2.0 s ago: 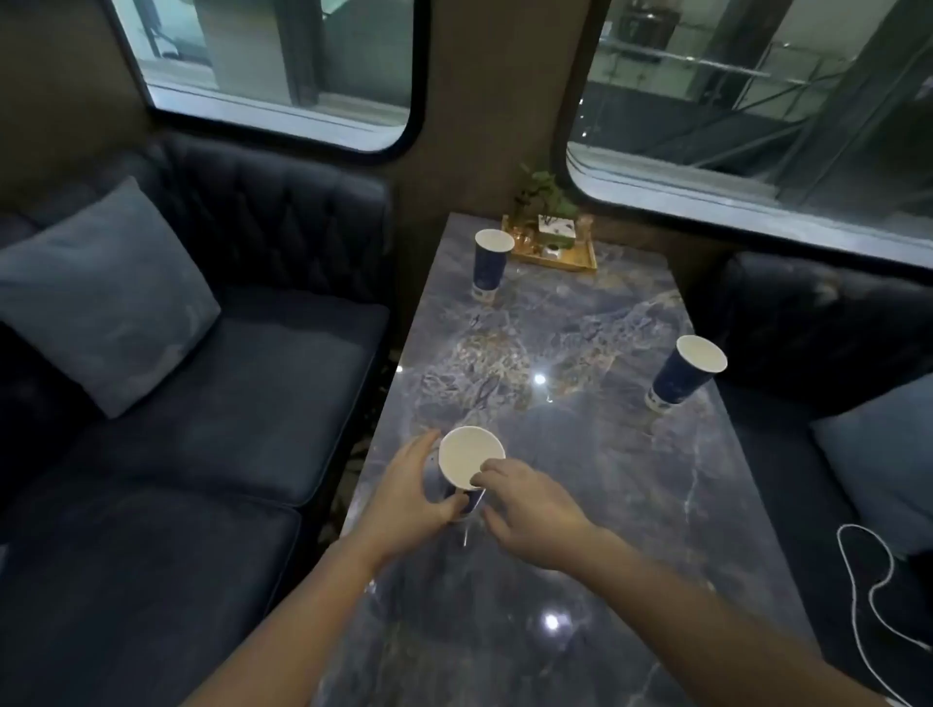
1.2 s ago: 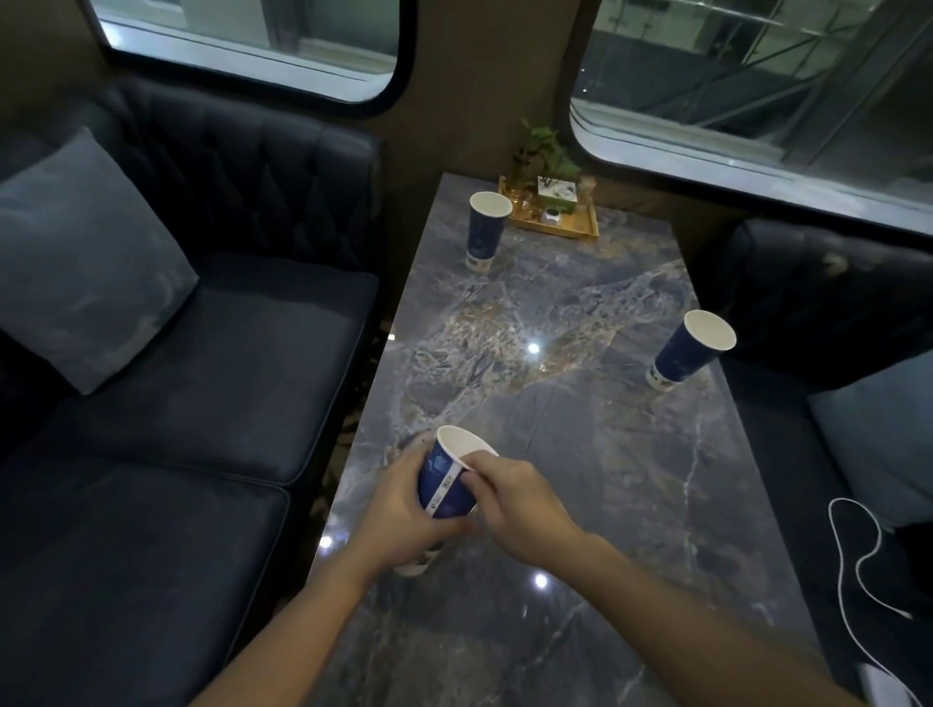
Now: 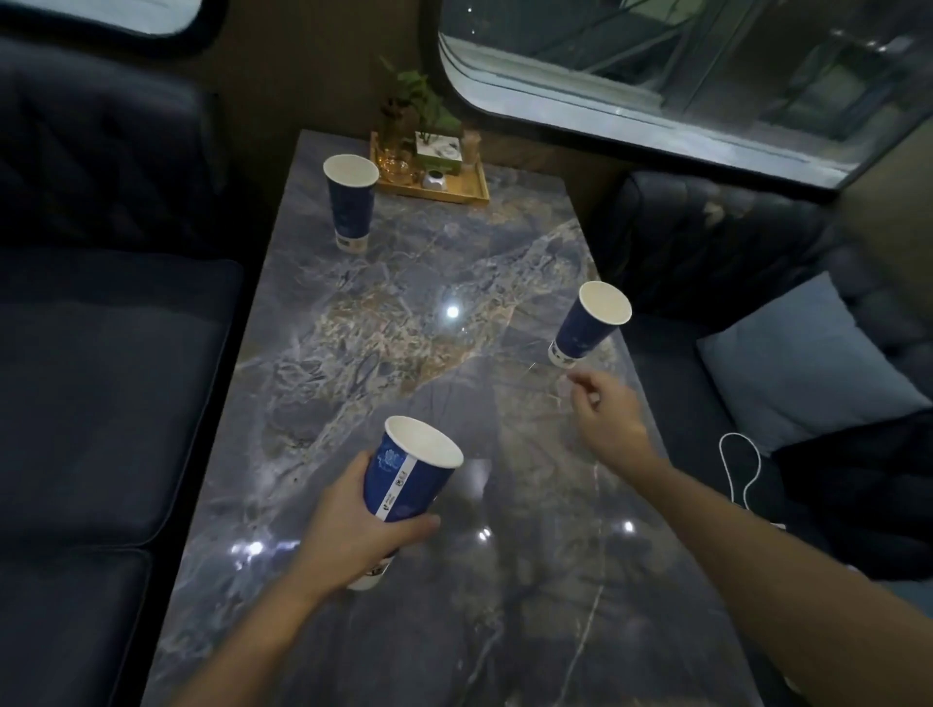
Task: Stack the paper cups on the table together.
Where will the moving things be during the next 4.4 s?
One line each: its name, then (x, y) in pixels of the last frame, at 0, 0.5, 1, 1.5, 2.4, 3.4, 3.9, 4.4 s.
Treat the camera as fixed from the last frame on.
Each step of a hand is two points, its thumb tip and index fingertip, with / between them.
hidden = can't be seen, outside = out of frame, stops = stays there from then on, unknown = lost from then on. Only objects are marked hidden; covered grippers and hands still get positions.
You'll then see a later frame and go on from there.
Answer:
blue paper cup: (398, 493) (406, 466) (392, 471) (381, 538) (340, 673) (366, 673) (390, 682) (379, 667)
blue paper cup: (588, 324) (584, 321) (574, 336) (543, 378) (466, 510) (412, 593) (421, 605) (404, 591)
left hand: (435, 528)/(399, 477) (441, 499)/(410, 442) (426, 504)/(395, 449) (424, 582)/(386, 514) outside/(341, 617) outside/(375, 639) outside/(408, 642) outside/(394, 627)
right hand: (576, 387)/(567, 378) (608, 333)/(602, 315) (596, 337)/(590, 344) (582, 384)/(588, 394) (540, 493)/(553, 526) (470, 567)/(446, 557) (438, 587)/(405, 551) (418, 566)/(392, 538)

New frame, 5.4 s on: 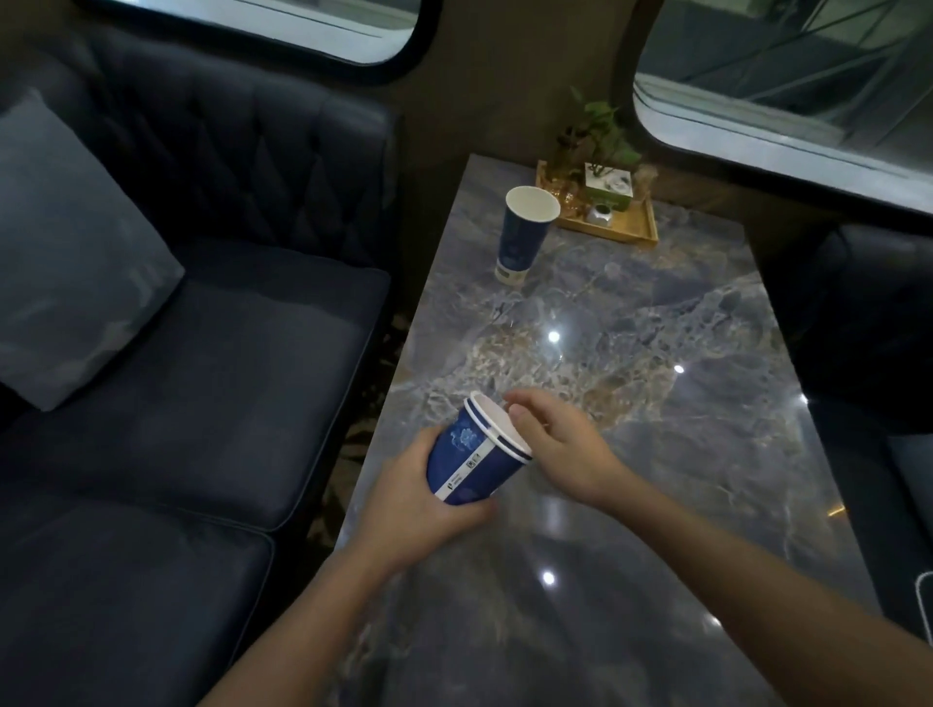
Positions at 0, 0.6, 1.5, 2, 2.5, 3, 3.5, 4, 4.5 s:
blue paper cup: (466, 464) (448, 351) (452, 399) (455, 593) outside outside outside outside outside
blue paper cup: (494, 429) (468, 323) (473, 363) (488, 523) outside outside outside outside outside
blue paper cup: (523, 232) (523, 232) (549, 244) (639, 343) outside outside outside outside outside
left hand: (495, 510)/(473, 445) (474, 385)/(451, 331) (484, 441)/(449, 379) (510, 674)/(460, 552) outside outside outside outside outside
right hand: (512, 407)/(499, 395) (532, 254)/(533, 229) (572, 237)/(565, 232) (718, 359)/(716, 345) outside outside outside outside outside

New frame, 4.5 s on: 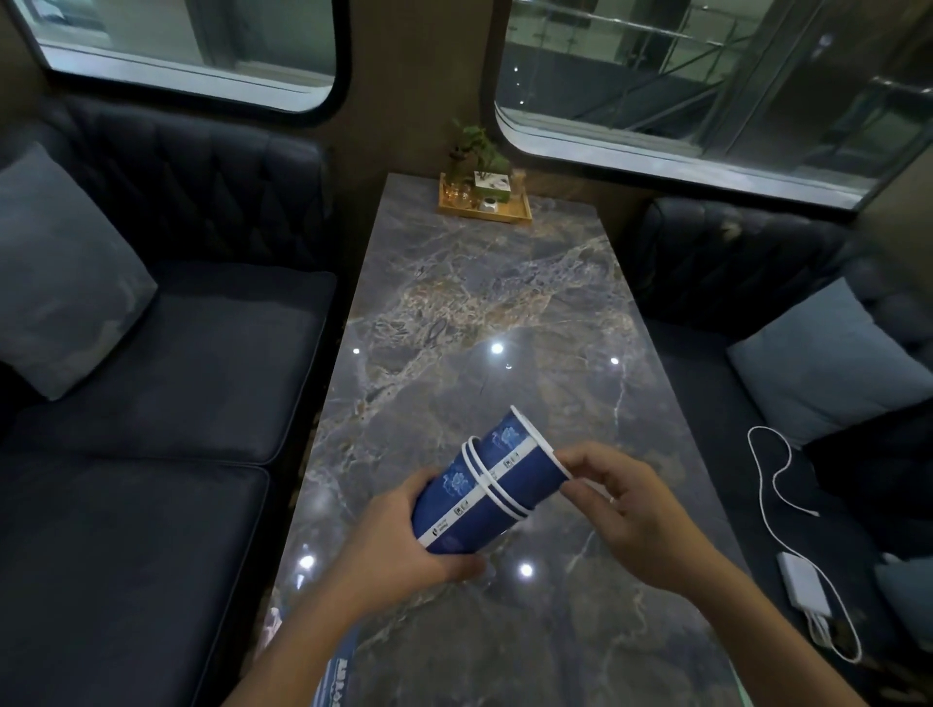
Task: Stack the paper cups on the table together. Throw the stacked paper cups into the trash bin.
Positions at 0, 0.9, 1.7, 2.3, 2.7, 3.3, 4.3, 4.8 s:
blue paper cup: (459, 510) (442, 571) outside outside outside outside outside outside
blue paper cup: (493, 478) (469, 526) outside outside outside outside outside outside
blue paper cup: (520, 458) (479, 518) outside outside outside outside outside outside
left hand: (485, 576)/(467, 484) (485, 630)/(462, 537) outside outside outside outside outside outside
right hand: (563, 483)/(538, 467) (441, 530)/(429, 480) outside outside outside outside outside outside

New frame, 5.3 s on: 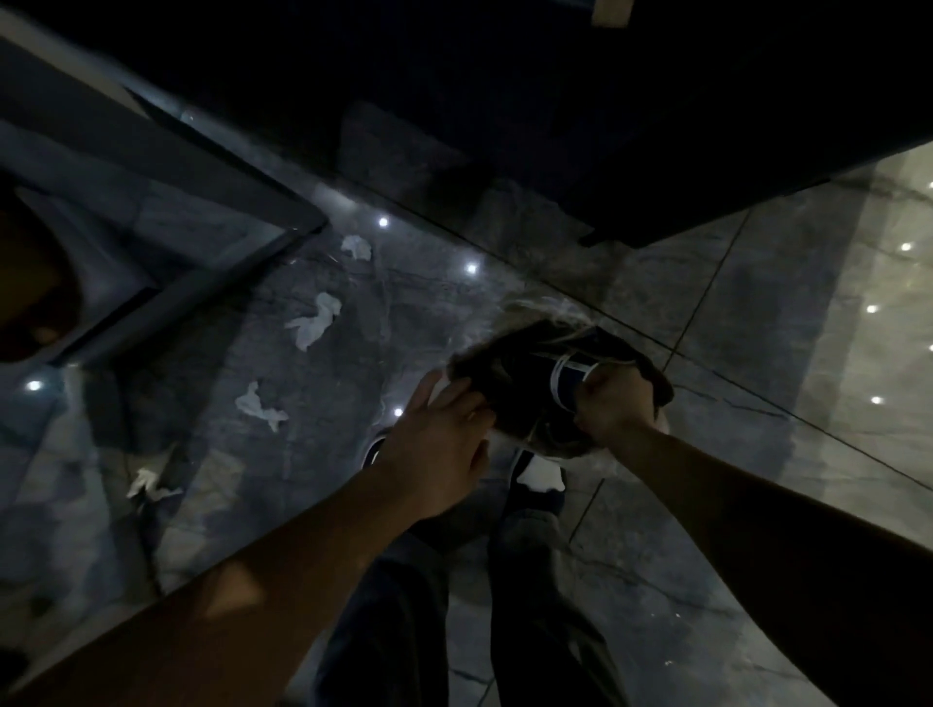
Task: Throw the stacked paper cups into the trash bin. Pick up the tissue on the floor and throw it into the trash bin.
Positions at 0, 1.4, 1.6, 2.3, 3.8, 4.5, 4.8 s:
crumpled white tissue: (149, 485) (149, 485) (149, 485) (149, 485) (189, 461) (200, 461) (204, 480)
crumpled white tissue: (261, 408) (261, 408) (261, 408) (261, 408) (257, 402) (194, 443) (215, 466)
left hand: (474, 448)/(480, 424) (208, 542)/(218, 534) (194, 489)/(199, 488) (195, 522)/(176, 492) (195, 459)/(190, 457) (202, 446)/(209, 439) (193, 440)/(231, 438)
right hand: (583, 385)/(583, 393) (284, 436)/(298, 432) (247, 411)/(262, 404) (303, 421)/(265, 416) (289, 404)/(255, 403) (259, 433)/(203, 443) (264, 451)/(212, 464)

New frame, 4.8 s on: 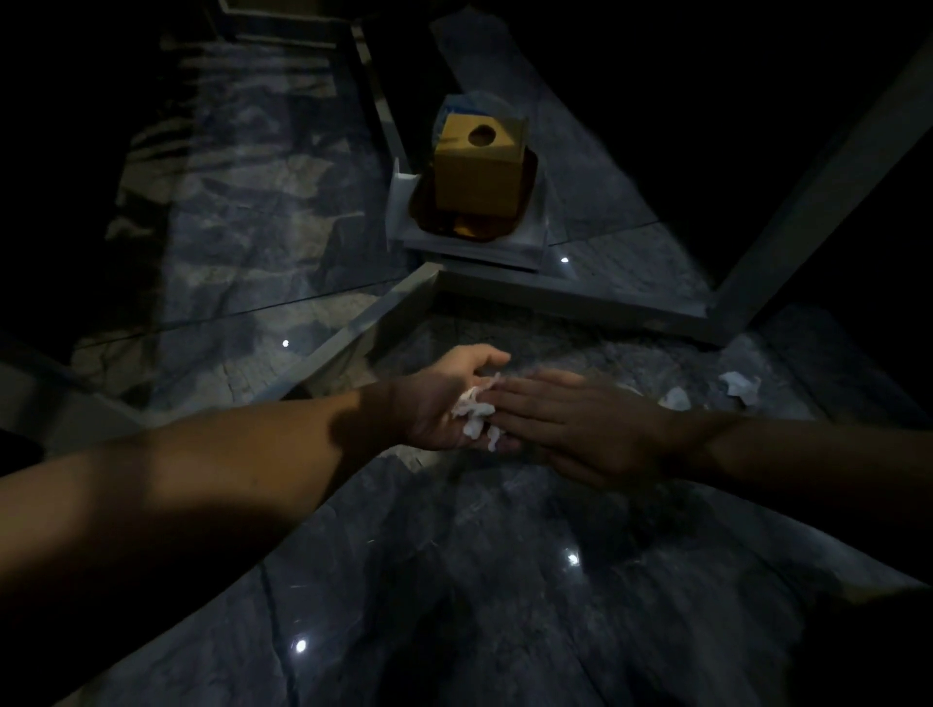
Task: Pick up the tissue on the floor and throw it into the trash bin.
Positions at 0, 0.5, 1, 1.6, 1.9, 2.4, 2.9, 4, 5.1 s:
crumpled white tissue: (468, 413) (482, 420) (510, 406) (502, 414) (492, 415) (489, 413) (516, 414) (562, 396) (562, 388)
crumpled white tissue: (481, 414) (487, 419) (512, 407) (502, 415) (494, 416) (493, 414) (518, 416) (553, 401) (556, 394)
long crumpled white tissue: (672, 399) (672, 399) (672, 399) (625, 406) (622, 413) (573, 411) (537, 405) (571, 392) (571, 397)
small crumpled white tissue: (741, 386) (741, 386) (741, 386) (741, 386) (741, 386) (741, 386) (741, 386) (740, 384) (702, 393)
left hand: (516, 365)/(541, 401) (520, 364)/(524, 403) (539, 352)/(537, 405) (530, 356)/(530, 412) (518, 355)/(522, 414) (512, 351)/(517, 412) (518, 323)/(585, 399) (585, 374)/(587, 385) (546, 308)/(601, 390)
right hand: (542, 450)/(489, 406) (557, 443)/(502, 407) (679, 424)/(640, 385) (675, 451)/(650, 421) (644, 440)/(649, 428) (573, 371)/(589, 383) (525, 385)/(538, 368) (759, 365)/(748, 372) (702, 396)/(686, 392)

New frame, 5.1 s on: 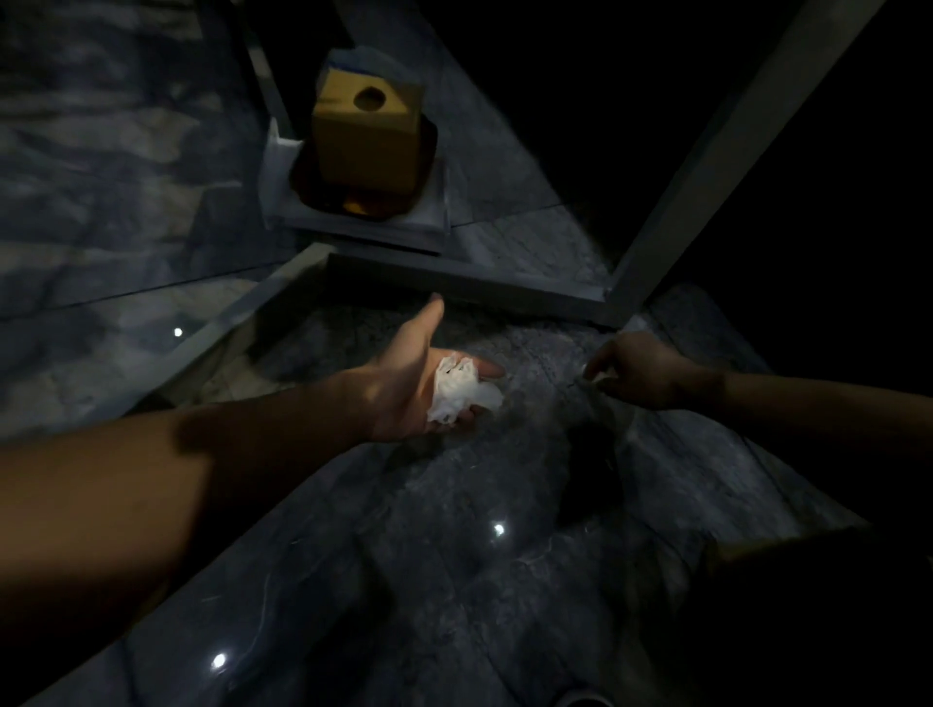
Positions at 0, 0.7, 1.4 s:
crumpled white tissue: (458, 386) (517, 388) outside
crumpled white tissue: (459, 388) (520, 388) outside
long crumpled white tissue: (465, 396) (525, 388) outside
small crumpled white tissue: (602, 376) (662, 348) outside
left hand: (442, 297)/(502, 383) (519, 381)/(550, 369) outside
right hand: (601, 380)/(587, 376) (649, 348)/(645, 350) outside

